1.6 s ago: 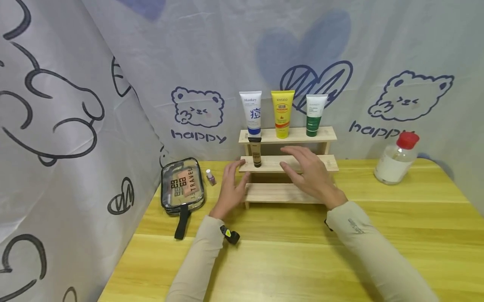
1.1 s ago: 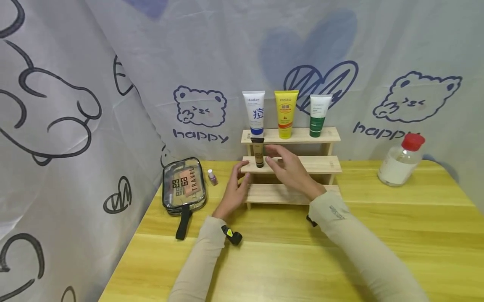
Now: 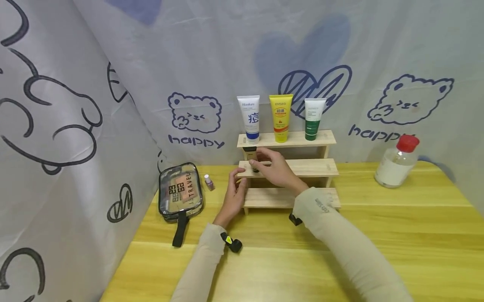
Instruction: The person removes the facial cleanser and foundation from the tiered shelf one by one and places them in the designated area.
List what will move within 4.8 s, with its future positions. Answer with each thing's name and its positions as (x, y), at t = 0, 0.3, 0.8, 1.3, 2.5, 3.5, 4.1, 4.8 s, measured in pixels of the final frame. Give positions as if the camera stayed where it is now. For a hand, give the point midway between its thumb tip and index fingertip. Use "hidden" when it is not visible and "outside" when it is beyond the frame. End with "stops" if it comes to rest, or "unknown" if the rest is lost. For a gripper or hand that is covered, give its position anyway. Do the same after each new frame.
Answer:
small beige foundation tube with black cap: (252, 159) (256, 160) (272, 160) (284, 167) (330, 181) (353, 191) (351, 201) (352, 202)
right hand: (249, 158) (251, 160) (266, 160) (279, 168) (321, 181) (346, 183) (344, 192) (344, 193)

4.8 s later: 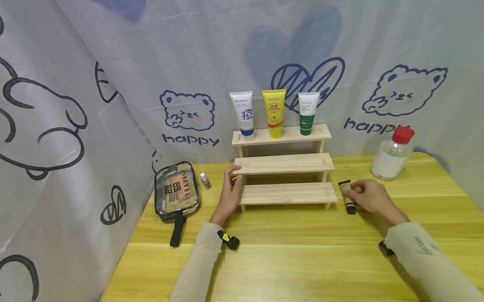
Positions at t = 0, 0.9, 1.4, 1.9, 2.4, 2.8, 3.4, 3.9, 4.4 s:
white and green cleanser tube: (307, 113) (307, 113) (307, 113) (307, 113) (308, 113) (306, 114) (312, 115) (323, 126) (337, 151)
right hand: (341, 187) (337, 174) (324, 143) (313, 119) (305, 113) (303, 113) (308, 114) (318, 123) (333, 145)

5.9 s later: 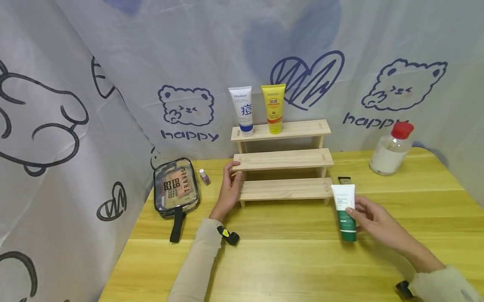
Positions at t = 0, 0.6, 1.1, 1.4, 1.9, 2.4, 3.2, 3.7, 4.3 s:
white and green cleanser tube: (346, 211) (349, 230) (347, 238) stops
right hand: (339, 201) (341, 218) (341, 222) (341, 222) (340, 204) (329, 181) (300, 135) (287, 117) (276, 110)

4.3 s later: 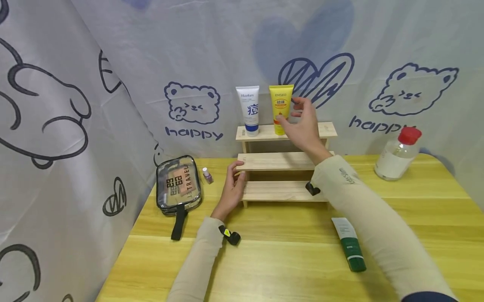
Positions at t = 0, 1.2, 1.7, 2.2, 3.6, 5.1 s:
yellow cleanser tube: (281, 109) (284, 106) (283, 111) (277, 126) (318, 156) (368, 214)
right hand: (282, 110) (274, 107) (272, 111) (267, 126) (303, 154) (354, 202)

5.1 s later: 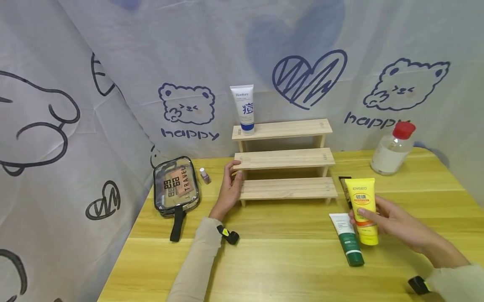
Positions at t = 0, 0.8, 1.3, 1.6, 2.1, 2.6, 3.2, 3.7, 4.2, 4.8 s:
yellow cleanser tube: (364, 210) (377, 227) (378, 233) (376, 237) (370, 243) stops
right hand: (351, 198) (364, 213) (365, 217) (362, 216) (365, 215) (353, 186) (315, 164) (294, 146) (279, 126) (262, 117)

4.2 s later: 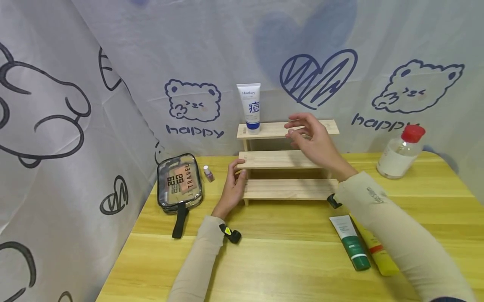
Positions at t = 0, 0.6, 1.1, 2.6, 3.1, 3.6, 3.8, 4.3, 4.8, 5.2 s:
white and blue cleanser tube: (250, 107) (250, 107) (250, 107) (253, 108) (275, 103) (298, 108) (308, 113) (330, 128) (354, 144) (365, 162)
right hand: (285, 126) (268, 115) (260, 113) (252, 116) (269, 112) (291, 116) (300, 120) (320, 133) (342, 149) (354, 166)

